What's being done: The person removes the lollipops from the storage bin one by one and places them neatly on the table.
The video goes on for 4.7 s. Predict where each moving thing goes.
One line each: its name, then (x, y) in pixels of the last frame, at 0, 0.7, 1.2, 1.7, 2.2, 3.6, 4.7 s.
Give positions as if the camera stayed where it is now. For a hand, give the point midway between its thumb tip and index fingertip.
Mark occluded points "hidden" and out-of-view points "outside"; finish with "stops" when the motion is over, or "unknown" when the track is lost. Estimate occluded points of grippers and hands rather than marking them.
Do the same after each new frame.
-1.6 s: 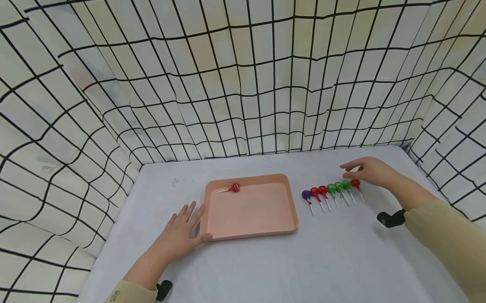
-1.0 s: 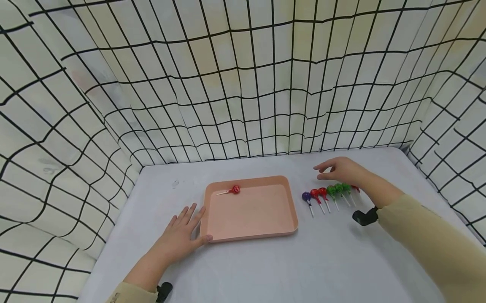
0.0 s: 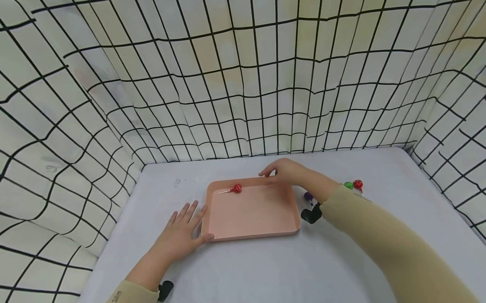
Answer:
red lollipop: (235, 189) (235, 189) (235, 189) (235, 189) (240, 191) (248, 195) (253, 200)
right hand: (253, 179) (237, 189) (233, 189) (228, 190) (233, 193) (239, 196) (241, 198)

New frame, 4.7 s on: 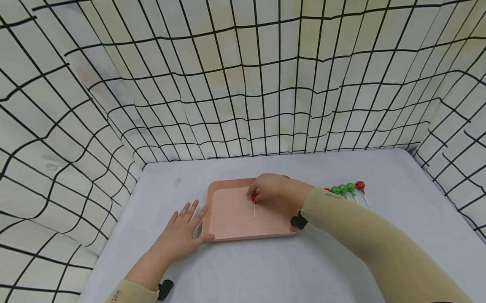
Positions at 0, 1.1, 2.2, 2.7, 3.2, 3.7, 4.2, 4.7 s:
red lollipop: (254, 200) (253, 200) (255, 199) (258, 195) (270, 185) (300, 181) (335, 180) (370, 182)
right hand: (242, 198) (243, 199) (243, 195) (246, 192) (258, 183) (288, 177) (321, 176) (355, 178)

